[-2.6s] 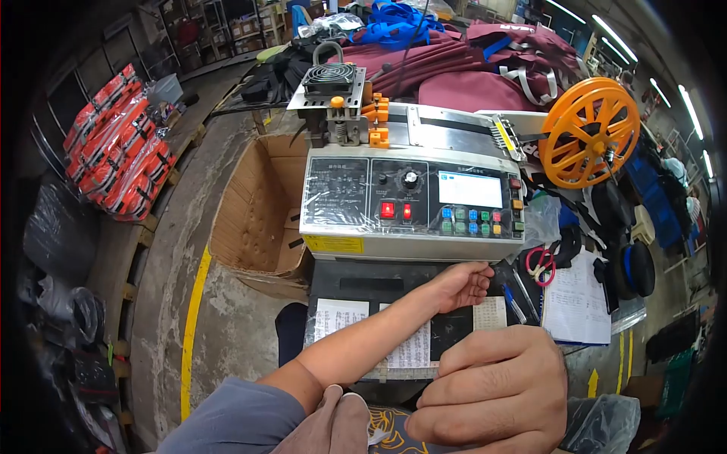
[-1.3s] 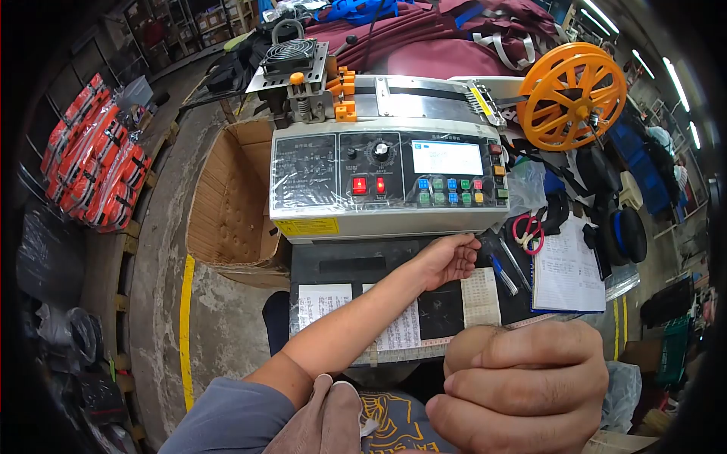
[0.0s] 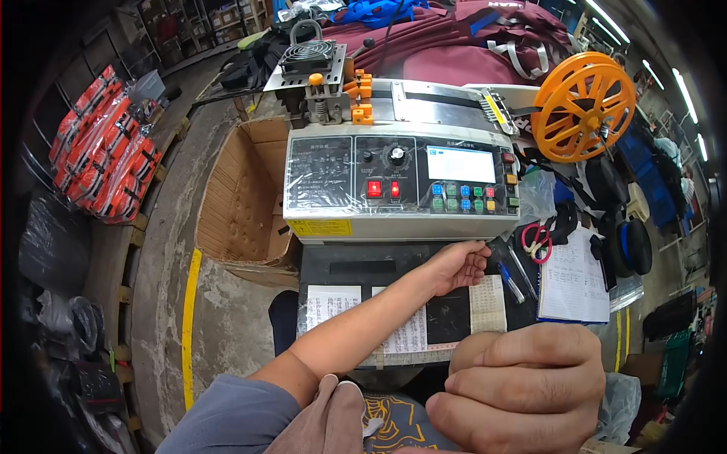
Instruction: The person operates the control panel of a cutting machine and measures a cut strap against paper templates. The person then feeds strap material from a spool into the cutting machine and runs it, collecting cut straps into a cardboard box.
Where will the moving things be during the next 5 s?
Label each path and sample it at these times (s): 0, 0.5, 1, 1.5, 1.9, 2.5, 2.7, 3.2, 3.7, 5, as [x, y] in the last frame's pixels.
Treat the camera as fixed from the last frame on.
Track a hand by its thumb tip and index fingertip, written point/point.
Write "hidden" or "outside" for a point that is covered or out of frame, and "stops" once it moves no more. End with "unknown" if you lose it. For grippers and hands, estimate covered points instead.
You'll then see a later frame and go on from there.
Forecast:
right hand: [393, 453]/[385, 441] [435, 406]/[436, 410] [419, 452]/outside [443, 407]/[426, 427] [486, 347]/[445, 401] [486, 346]/[444, 402] [487, 344]/[443, 401] [482, 343]/[441, 402] [478, 345]/[436, 403] [479, 342]/[433, 403]

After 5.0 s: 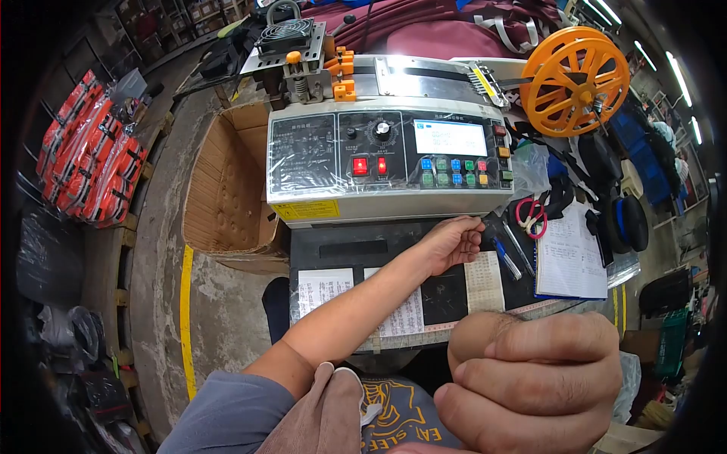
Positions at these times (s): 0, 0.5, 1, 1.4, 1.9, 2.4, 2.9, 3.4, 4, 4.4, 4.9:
right hand: [479, 327]/[432, 399] [483, 329]/[434, 399] [477, 333]/[432, 396] [471, 332]/[437, 393] [478, 326]/[422, 402] [470, 340]/[430, 401] outside/[618, 435] unknown

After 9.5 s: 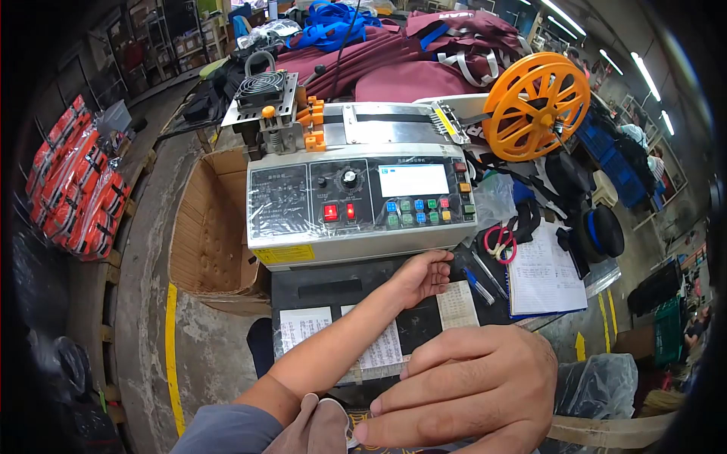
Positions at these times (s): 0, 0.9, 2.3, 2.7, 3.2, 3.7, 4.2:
right hand: outside outside [415, 451]/[422, 436] outside/[391, 433] outside/[384, 436] [400, 452]/[399, 437] outside/[386, 438]

